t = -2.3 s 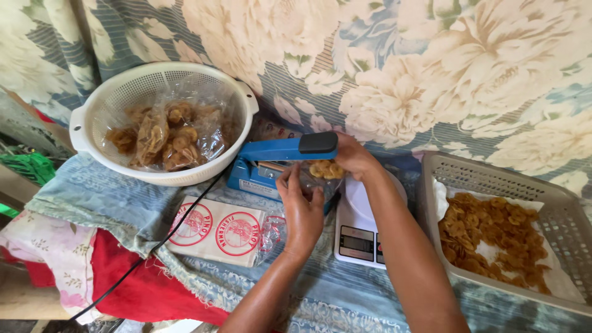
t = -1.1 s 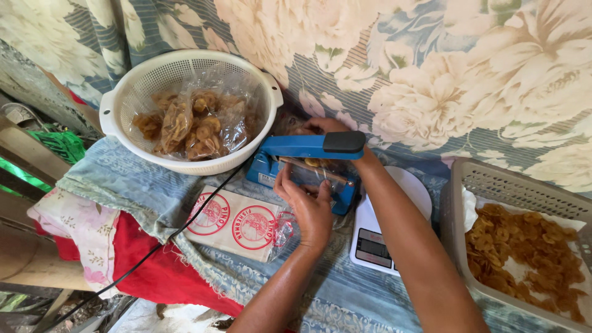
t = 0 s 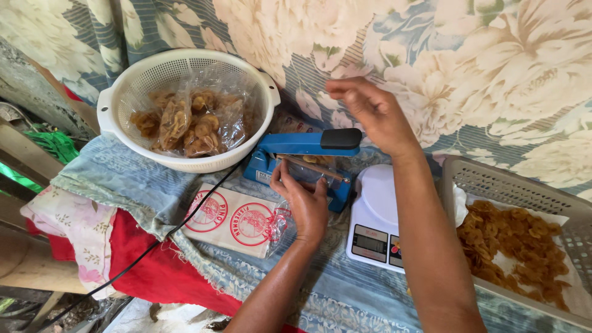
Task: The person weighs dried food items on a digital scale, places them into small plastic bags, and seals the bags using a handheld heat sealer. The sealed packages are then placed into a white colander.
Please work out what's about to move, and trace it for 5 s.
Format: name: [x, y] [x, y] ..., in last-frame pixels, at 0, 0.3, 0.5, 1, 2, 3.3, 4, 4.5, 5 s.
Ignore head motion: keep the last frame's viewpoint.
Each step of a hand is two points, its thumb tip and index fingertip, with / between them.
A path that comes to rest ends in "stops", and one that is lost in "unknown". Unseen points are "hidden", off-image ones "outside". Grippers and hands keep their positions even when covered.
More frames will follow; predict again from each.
left hand: [322, 180]/[282, 158] [324, 180]/[284, 158] [325, 182]/[287, 160] [324, 181]/[285, 157] [321, 180]/[301, 168] stops
right hand: [349, 96]/[332, 88] [308, 142]/[297, 129] [315, 152]/[304, 142] [320, 159]/[307, 145] [320, 159]/[308, 145] [320, 160]/[308, 146] [321, 159]/[310, 146] [323, 141]/[314, 129] [328, 156]/[318, 142]

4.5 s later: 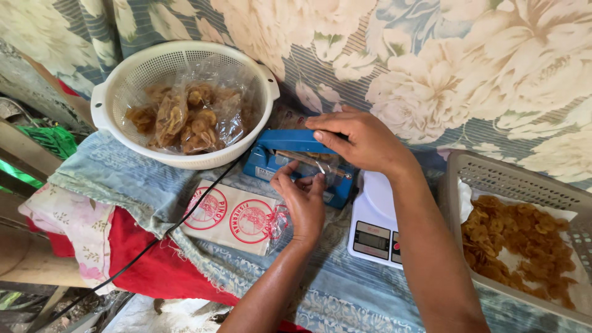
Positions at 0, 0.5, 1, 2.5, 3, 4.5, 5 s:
clear bag filled with dried chips: [314, 161] [314, 167] [314, 169] [309, 172] [308, 172] [308, 171] [321, 161]
right hand: [319, 138]/[309, 125] [324, 154]/[313, 139] [324, 155]/[315, 141] [326, 161]/[316, 148] [326, 161]/[316, 147] [325, 160]/[315, 147] [364, 157]/[389, 106]

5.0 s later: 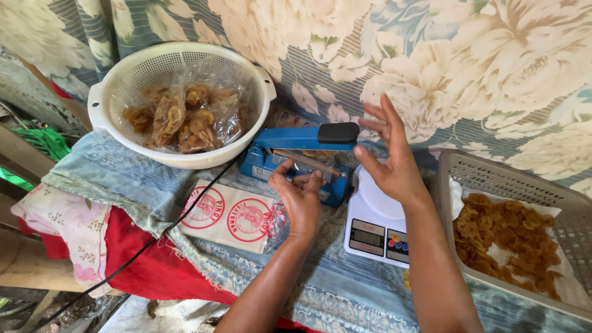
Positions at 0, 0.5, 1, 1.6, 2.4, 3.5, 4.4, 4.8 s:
clear bag filled with dried chips: [317, 159] [333, 160] [390, 162] [385, 153] [301, 77] [226, 103] stops
left hand: [318, 174]/[293, 163] [327, 173]/[309, 161] [388, 184]/[367, 157] [392, 140]/[388, 139] [394, 187]/[394, 180] [372, 161]/[376, 155] [393, 185]/[400, 172] [393, 179]/[399, 170]
right hand: [360, 153]/[383, 105] [353, 148]/[350, 143] [428, 132]/[424, 132] [401, 141]/[398, 139] [314, 61]/[309, 62] [424, 169]/[420, 164] [347, 164]/[335, 155] [329, 157]/[328, 143]

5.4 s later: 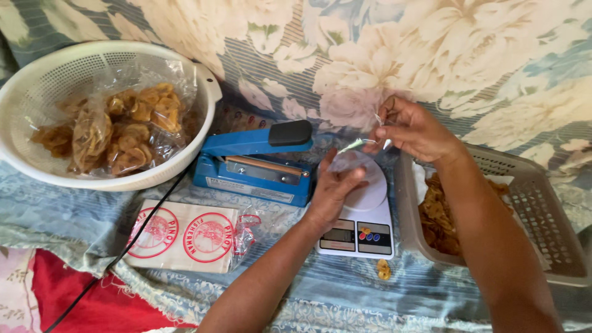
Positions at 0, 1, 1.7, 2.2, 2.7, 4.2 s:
small clear plastic bag: [359, 139] [360, 182] [360, 182] [360, 201] [366, 191] [361, 184]
left hand: [358, 170]/[336, 151] [348, 162]/[345, 172] [343, 158]/[338, 171] [346, 159]/[343, 166] [352, 163]/[344, 168] [352, 160]/[351, 156]
right hand: [380, 129]/[379, 120] [354, 160]/[360, 169] [358, 154]/[360, 168] [353, 161]/[359, 167] [356, 165]/[357, 166] [382, 177]/[374, 176]

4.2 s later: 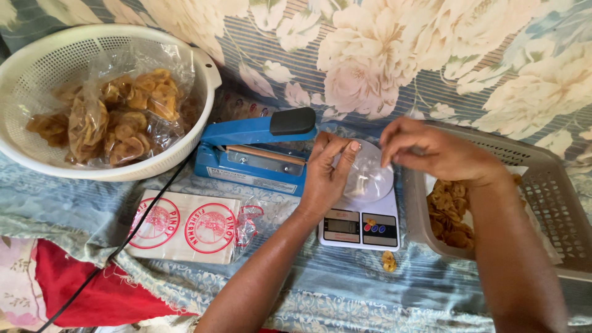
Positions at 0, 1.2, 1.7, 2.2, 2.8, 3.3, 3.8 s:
small clear plastic bag: [366, 173] [387, 172] [388, 182] [381, 179] [393, 185] [393, 184] [390, 178]
pinch of dried chips: hidden hidden hidden hidden hidden [458, 164] [409, 163]
left hand: [357, 148]/[357, 144] [381, 189]/[380, 173] [383, 194]/[381, 179] [388, 194]/[386, 189] [386, 197]/[381, 191] [388, 193]/[384, 185] [386, 194]/[382, 185]
right hand: [389, 166]/[380, 165] [420, 194]/[422, 183] [408, 196]/[405, 182] [399, 199]/[393, 189] [442, 197]/[440, 182] [467, 167]/[460, 170] [418, 168]/[417, 155]

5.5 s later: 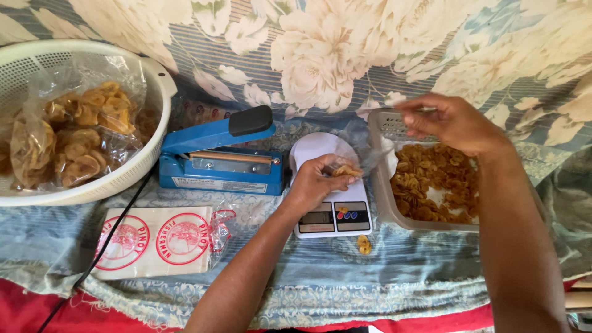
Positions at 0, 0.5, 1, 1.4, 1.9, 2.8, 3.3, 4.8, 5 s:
small clear plastic bag: [359, 162] [357, 158] [357, 156] [355, 158] [359, 147] [350, 149] stops
pinch of dried chips: hidden hidden [434, 111] [363, 141] [352, 154] hidden hidden hidden hidden
round dried chip: hidden hidden hidden hidden hidden hidden hidden [347, 137] [341, 162]
left hand: [351, 180]/[353, 167] [348, 178]/[350, 164] [348, 177]/[349, 164] [348, 180]/[346, 166] [352, 184]/[351, 152] [346, 170]/[344, 158] [345, 168]/[343, 156] [348, 175]/[345, 160] [348, 177]/[345, 158]
right hand: [410, 122]/[401, 113] [409, 167]/[410, 159] [436, 119]/[432, 108] [373, 149]/[365, 137] [364, 142]/[355, 138] [425, 171]/[417, 165] [435, 160]/[410, 147] [355, 147]/[348, 131] [356, 139]/[351, 128]

